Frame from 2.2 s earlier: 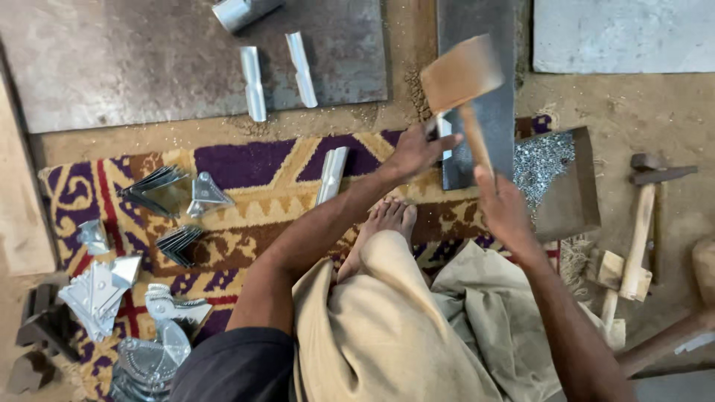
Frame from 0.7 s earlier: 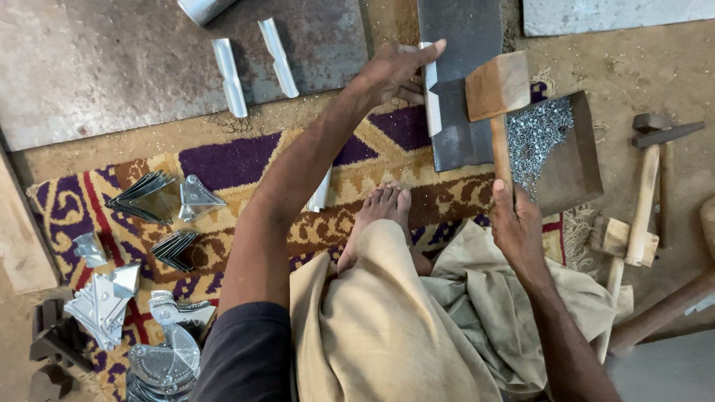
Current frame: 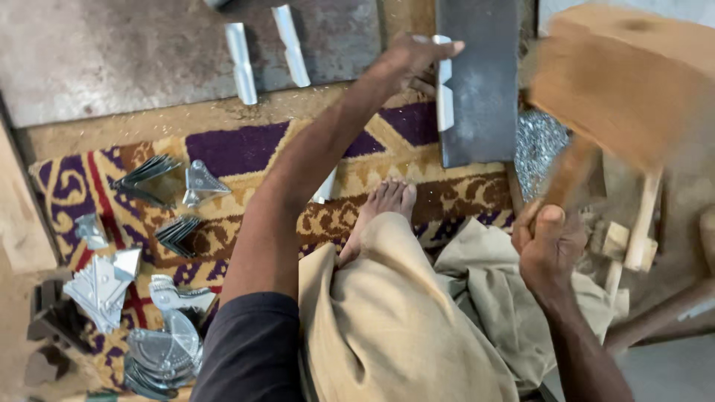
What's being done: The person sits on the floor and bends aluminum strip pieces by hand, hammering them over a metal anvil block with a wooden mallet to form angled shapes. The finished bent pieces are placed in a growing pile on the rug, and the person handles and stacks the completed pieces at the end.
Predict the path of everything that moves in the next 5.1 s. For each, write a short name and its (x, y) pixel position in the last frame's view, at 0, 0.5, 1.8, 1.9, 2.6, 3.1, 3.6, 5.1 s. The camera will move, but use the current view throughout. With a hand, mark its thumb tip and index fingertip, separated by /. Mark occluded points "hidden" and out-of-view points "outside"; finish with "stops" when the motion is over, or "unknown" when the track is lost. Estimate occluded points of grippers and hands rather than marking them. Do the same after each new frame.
wooden mallet with a block head: (620, 87) (465, 114) (492, 95) (494, 97) (494, 97) (499, 99) (506, 82) (549, 6)
notched aluminum strip: (444, 84) (442, 75) (399, 102) (402, 106) (445, 129) (440, 102) (443, 97) (443, 106)
left hand: (459, 45)/(444, 50) (456, 46)/(442, 49) (374, 34)/(412, 57) (374, 39)/(414, 59) (431, 167)/(430, 122) (453, 124)/(442, 105) (459, 122)/(451, 125) (459, 129)/(445, 116)
right hand: (524, 202)/(517, 212) (500, 205)/(497, 216) (492, 167)/(499, 167) (493, 158)/(501, 146) (446, 131)/(458, 130) (490, 176)/(477, 198) (496, 171)/(488, 188) (527, 141)/(511, 169)

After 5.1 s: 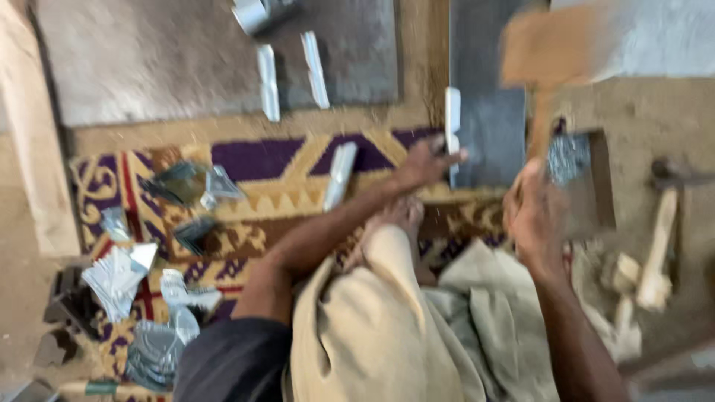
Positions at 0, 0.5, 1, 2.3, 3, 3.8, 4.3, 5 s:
wooden mallet with a block head: (553, 47) (640, 92) (509, 140) (527, 139) (511, 137) stops
notched aluminum strip: (452, 132) (454, 136) (451, 123) (452, 108) (286, 145) (281, 158) stops
notched aluminum strip: (341, 175) (341, 175) (341, 175) (341, 175) (341, 175) (329, 140) (414, 165) (428, 174)
left hand: (467, 154)/(455, 143) (459, 132)/(453, 138) (464, 92)/(452, 92) (463, 79)/(449, 81) (302, 148)/(288, 135) (309, 137)/(313, 132) (392, 156)/(403, 143) (420, 198)/(423, 163)
right hand: (530, 168)/(515, 194) (527, 130)/(523, 146) (503, 222)/(490, 237) (507, 221)/(499, 246) (491, 212)/(486, 222) (409, 216)/(422, 204) (396, 217)/(418, 193) (421, 211)/(411, 206)

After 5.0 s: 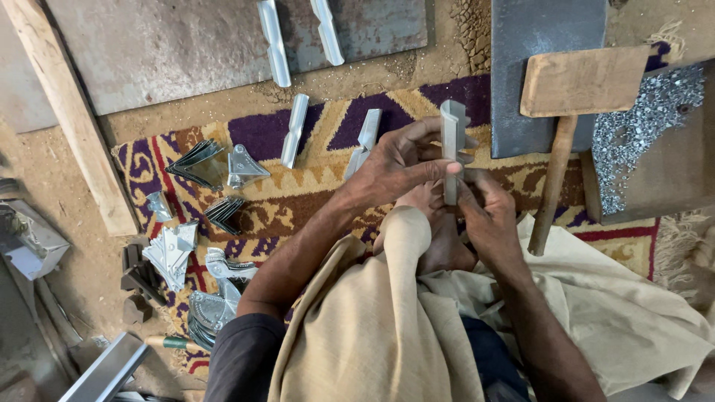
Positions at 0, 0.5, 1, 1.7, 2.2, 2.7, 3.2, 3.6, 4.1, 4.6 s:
wooden mallet with a block head: (583, 82) (583, 82) (583, 82) (583, 82) (583, 82) (583, 82) (583, 82) (583, 82) (585, 80) (599, 49)
notched aluminum strip: (452, 153) (449, 144) (458, 149) (457, 153) (467, 155) (447, 160) (476, 153) (470, 109) (501, 70) (492, 68)
left hand: (451, 172)/(458, 125) (447, 151)/(453, 99) (450, 172)/(451, 98) (454, 168)/(441, 91) (440, 132)/(442, 96) (432, 129)/(431, 89) (455, 152)/(443, 101) (477, 135)/(473, 106) (512, 94)/(500, 64) (522, 95)/(514, 93)
right hand: (455, 184)/(444, 178) (459, 187)/(457, 180) (465, 193)/(453, 184) (468, 187)/(447, 187) (480, 187)/(464, 179) (472, 208)/(458, 174) (455, 209)/(471, 170) (476, 182)/(509, 149) (561, 179)/(537, 209) (564, 163)/(551, 190)

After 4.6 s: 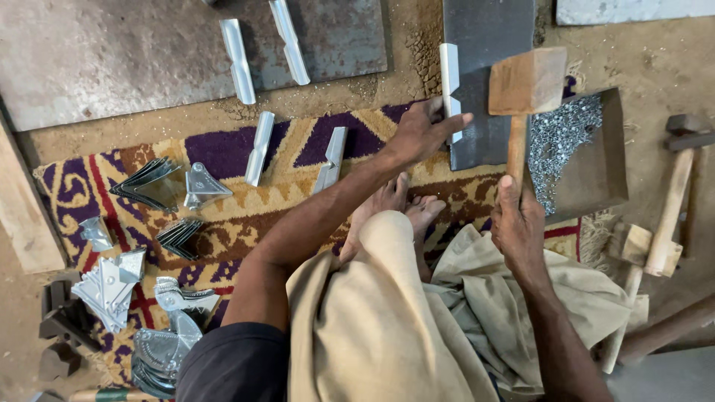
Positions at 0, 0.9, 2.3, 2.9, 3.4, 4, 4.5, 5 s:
wooden mallet with a block head: (526, 82) (476, 28) (463, 62) (677, 23) (526, 96) (662, 45) (564, 94) (576, 51)
notched aluminum strip: (451, 94) (452, 91) (449, 112) (449, 99) (449, 93) (452, 76) stops
left hand: (469, 118)/(461, 117) (473, 115)/(462, 101) (467, 122)/(456, 105) (467, 127)/(457, 122) (459, 71)/(443, 79) (466, 39)/(449, 40) (470, 39)/(458, 41) (472, 40)/(455, 44)
right hand: (508, 176)/(499, 199) (512, 133)/(508, 153) (510, 167)/(506, 186) (524, 164)/(526, 172) (521, 198)/(512, 210) (595, 213)/(559, 220) (523, 202)/(515, 220) (535, 196)/(541, 210)

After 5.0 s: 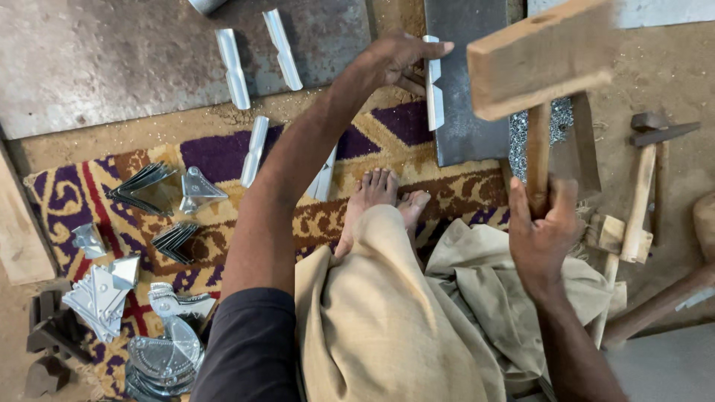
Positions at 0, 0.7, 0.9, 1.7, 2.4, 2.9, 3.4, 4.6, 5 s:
wooden mallet with a block head: (541, 58) (469, 88) (649, 59) (653, 106) (625, 90) (482, 110) (532, 83) (495, 86) (495, 86)
notched aluminum strip: (433, 83) (433, 75) (434, 82) (433, 81) (433, 80) (433, 80) (433, 85) (409, 130) (428, 140)
left hand: (450, 49)/(435, 53) (452, 47)/(440, 48) (445, 45)/(435, 51) (448, 44)/(433, 48) (447, 43)/(434, 47) (444, 41)/(428, 41) (447, 47)/(438, 50) (395, 68)/(425, 85) (419, 165)/(413, 129)
right hand: (512, 190)/(518, 203) (500, 185)/(489, 187) (539, 187)/(527, 194) (526, 202)/(517, 205) (515, 198)/(506, 207) (506, 200)/(502, 217) (515, 194)/(506, 212) (456, 163)/(440, 147) (427, 143)/(438, 138)

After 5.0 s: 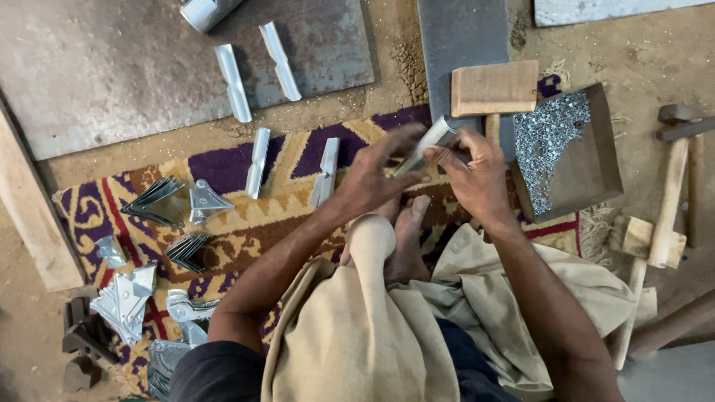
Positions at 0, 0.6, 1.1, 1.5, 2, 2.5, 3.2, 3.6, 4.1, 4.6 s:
wooden mallet with a block head: (494, 88) (492, 88) (502, 39) outside (680, 7) (507, 98) (479, 112) (484, 109) (528, 116) (488, 105)
notched aluminum strip: (427, 145) (431, 102) (429, 101) (429, 102) (432, 110) (433, 111) (432, 96) (430, 93) (428, 94) (275, 168)
left hand: (419, 172)/(412, 134) (451, 125)/(437, 103) (454, 121)/(444, 122) (457, 122)/(444, 109) (453, 129)/(445, 121) (445, 96)/(429, 100) (437, 56)/(431, 60) (441, 56)/(433, 59) (438, 51)/(421, 45) (296, 162)/(283, 152)
right hand: (425, 149)/(438, 143) (492, 177)/(485, 201) (489, 158)/(480, 178) (518, 156)/(508, 164) (532, 159)/(531, 173) (509, 199)/(504, 213) (512, 212)/(508, 226) (521, 200)/(517, 231) (505, 205)/(503, 233) (473, 193)/(472, 210)

